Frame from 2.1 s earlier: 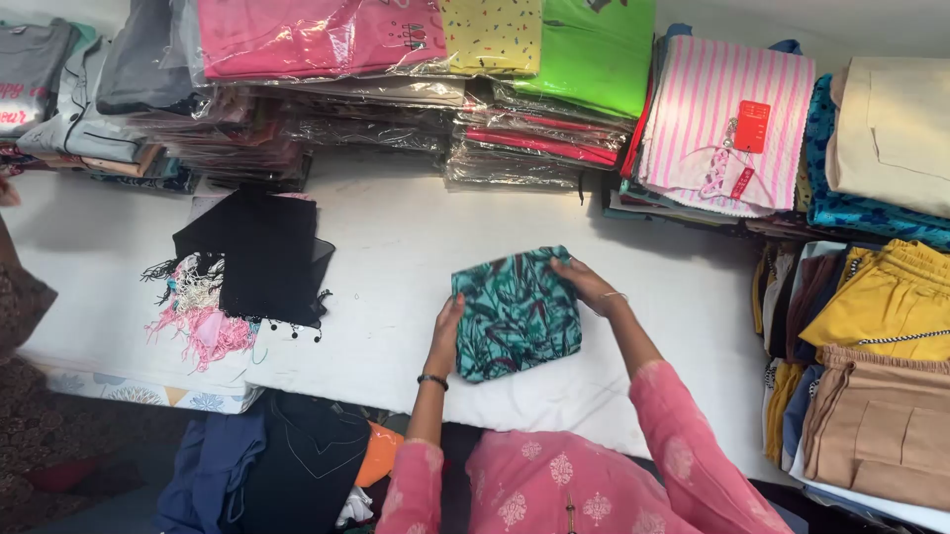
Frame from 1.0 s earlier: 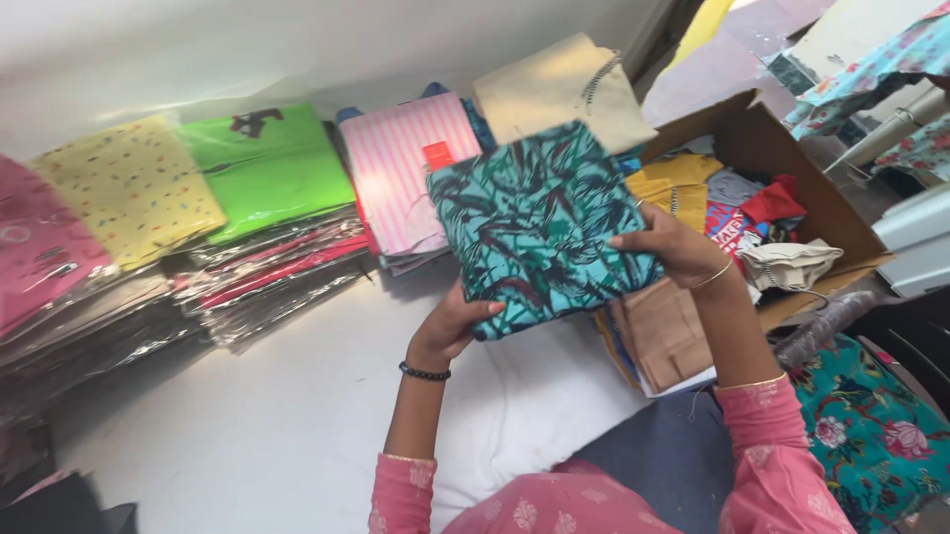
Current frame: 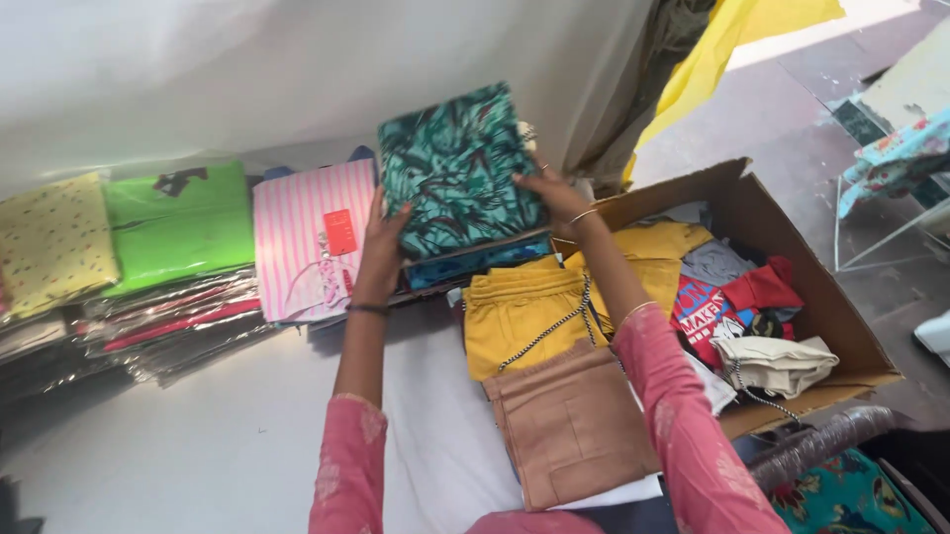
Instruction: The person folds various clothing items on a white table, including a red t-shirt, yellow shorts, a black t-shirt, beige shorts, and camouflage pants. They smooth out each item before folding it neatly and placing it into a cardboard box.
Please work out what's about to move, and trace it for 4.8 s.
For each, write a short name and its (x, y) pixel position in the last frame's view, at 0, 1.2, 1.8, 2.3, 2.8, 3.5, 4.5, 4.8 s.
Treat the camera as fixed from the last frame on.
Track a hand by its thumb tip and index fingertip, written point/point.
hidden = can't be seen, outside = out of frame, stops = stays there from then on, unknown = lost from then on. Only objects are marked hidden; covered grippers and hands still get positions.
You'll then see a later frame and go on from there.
red printed t-shirt: (704, 316) (704, 316) (692, 331) (729, 285) (417, 366) (211, 454) (343, 501) (286, 462)
yellow drawstring shorts: (650, 267) (629, 287) (653, 391) (653, 391) hidden hidden hidden hidden
left hand: (406, 210)/(387, 183) (449, 457)/(457, 443) unknown
right hand: (515, 177)/(523, 152) (661, 293)/(641, 269) (654, 360)/(644, 347) (781, 263)/(803, 257) (533, 292)/(526, 250) (361, 386)/(351, 374) (437, 424)/(450, 406) (417, 353)/(422, 347)

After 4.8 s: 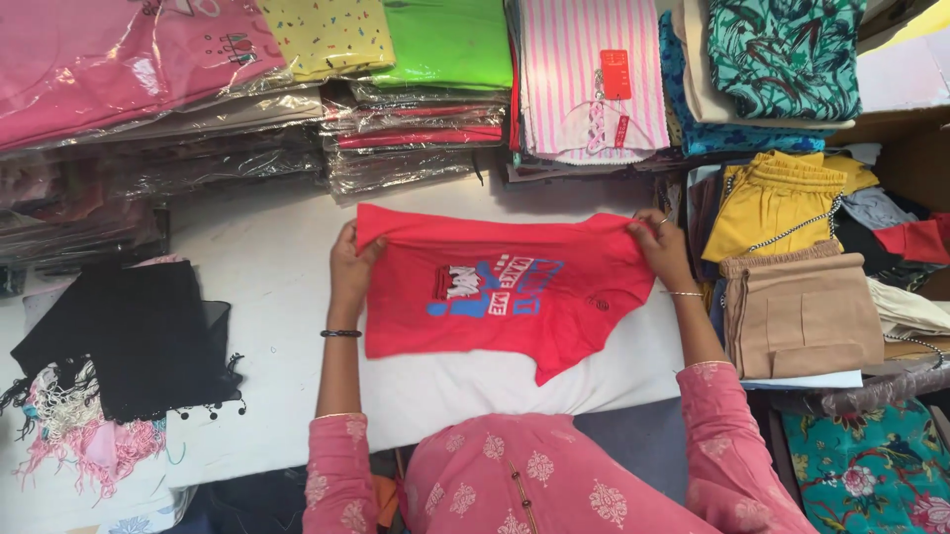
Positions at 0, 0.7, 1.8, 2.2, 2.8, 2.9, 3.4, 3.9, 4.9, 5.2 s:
red printed t-shirt: (502, 288) (485, 333) (484, 296) (468, 289) (478, 292) (477, 286) (469, 279) (465, 272) (471, 280) (477, 279)
left hand: (385, 236)/(376, 217) (358, 417)/(381, 392) (365, 244)/(356, 247) (373, 347)/(346, 335) (385, 383)/(383, 372) (386, 365)/(381, 355) (378, 349)/(371, 333) (379, 352)/(365, 326) (347, 289)/(353, 276) (373, 266)/(363, 252)
right hand: (633, 225)/(635, 221) (581, 398)/(571, 382) (569, 207)/(570, 199) (555, 332)/(552, 287) (587, 329)/(581, 322) (580, 310)/(581, 310) (573, 297)/(573, 286) (564, 285)/(563, 272) (571, 254)/(555, 243) (571, 248)/(560, 233)

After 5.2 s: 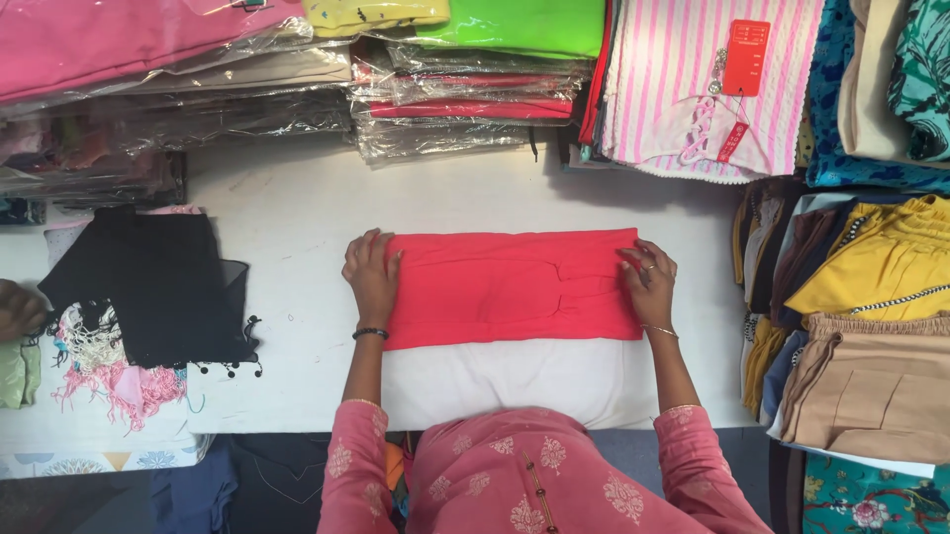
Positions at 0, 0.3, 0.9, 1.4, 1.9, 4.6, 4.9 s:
red printed t-shirt: (511, 288) (505, 289) (509, 289) (548, 277) (578, 280) (724, 34) (724, 34)
yellow drawstring shorts: hidden hidden hidden hidden hidden (943, 281) outside
left hand: (400, 253)/(391, 236) (398, 242)/(389, 238) (396, 332)/(374, 335) (492, 333)/(484, 322) (628, 360)/(633, 340) (521, 449)/(524, 441) (532, 444)/(537, 442)
right hand: (629, 267)/(620, 248) (588, 237)/(596, 233) (414, 249)/(424, 251) (475, 222)/(480, 230) (630, 232)/(655, 214) (927, 350)/(935, 342) outside

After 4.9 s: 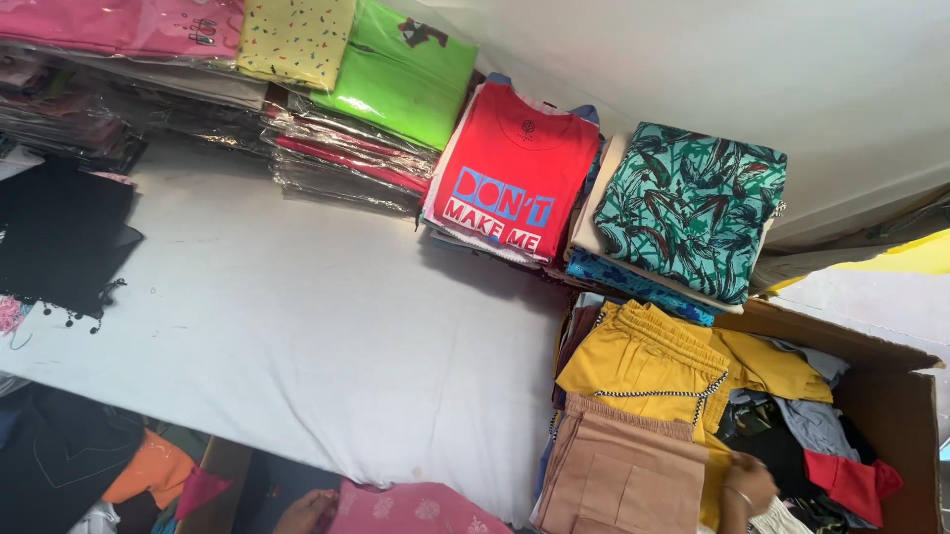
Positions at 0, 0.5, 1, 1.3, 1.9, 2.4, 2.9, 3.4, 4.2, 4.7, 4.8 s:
yellow drawstring shorts: (717, 472) (593, 365) (327, 361) (257, 316) (295, 274) (291, 326) (335, 324) (301, 315) (340, 332) (310, 318) (294, 308)
left hand: (332, 485)/(341, 487) (427, 343)/(456, 316) (337, 313)/(374, 329) (289, 386)/(288, 276) (176, 200)/(213, 181) (158, 250)/(185, 250) (232, 290)/(235, 278) (232, 298)/(233, 287) (339, 405)/(364, 353) (304, 308)/(329, 306) (286, 291)/(320, 296)
right hand: (743, 455)/(749, 455) (561, 419)/(568, 423) (330, 417)/(308, 388) (284, 300)/(281, 286) (362, 300)/(381, 274) (441, 349)/(448, 346) (467, 363)/(481, 369) (396, 337)/(416, 329) (390, 352)/(417, 349) (394, 334)/(395, 322) (392, 332)/(394, 319)

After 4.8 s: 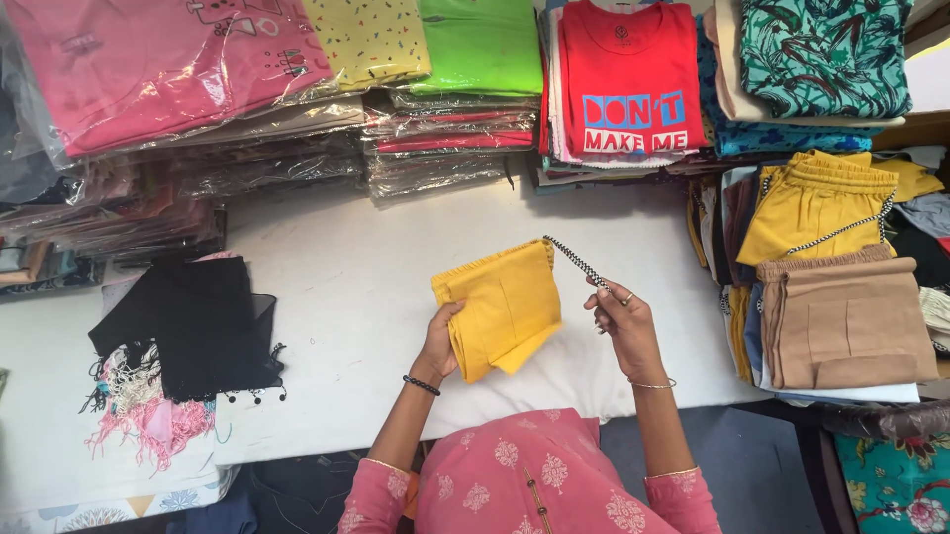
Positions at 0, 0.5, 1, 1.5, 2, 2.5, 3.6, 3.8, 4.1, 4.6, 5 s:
yellow drawstring shorts: (500, 309) (555, 328) (742, 371) (851, 334) (886, 321) (887, 328) (866, 319) stops
black t-shirt with red logo: (920, 265) (920, 265) (920, 265) (920, 265) (920, 265) (892, 291) outside outside (893, 282) (569, 219) (513, 311)
left hand: (464, 301)/(488, 294) (506, 304)/(540, 299) (680, 323)/(716, 334) (790, 318)/(783, 316) (784, 328)/(765, 328) (784, 339)/(770, 333) (711, 297)/(702, 289) (774, 284)/(761, 258) (787, 246)/(762, 171) (340, 143)/(356, 132) (355, 459)/(381, 439)
right hand: (596, 293)/(585, 282) (622, 347)/(633, 328) (819, 356)/(766, 342) (874, 328)/(863, 321) (881, 295)/(873, 293) (880, 298)/(879, 300) outside outside outside (753, 136)/(779, 122) (778, 196)/(773, 208)

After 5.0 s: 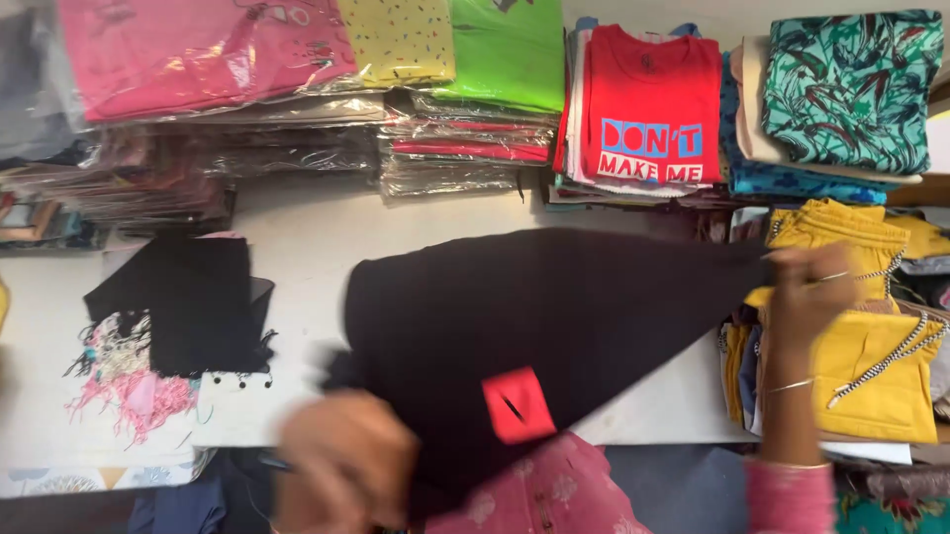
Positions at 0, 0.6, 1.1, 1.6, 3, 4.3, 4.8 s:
black t-shirt with red logo: (512, 341) (530, 299) (556, 321) (393, 281) (508, 354) (515, 310) (512, 311)
left hand: (351, 471)/(377, 453) (496, 362)/(468, 369) (505, 300)/(519, 298) (338, 324)/(355, 301) (375, 461)/(361, 450) (339, 405)/(333, 373) (365, 371)/(342, 379)
right hand: (781, 250)/(775, 260) (573, 365)/(581, 346) (603, 411)/(579, 378) (718, 262)/(704, 237) (556, 271)/(564, 245) (722, 421)/(688, 401) (613, 422)/(608, 400)

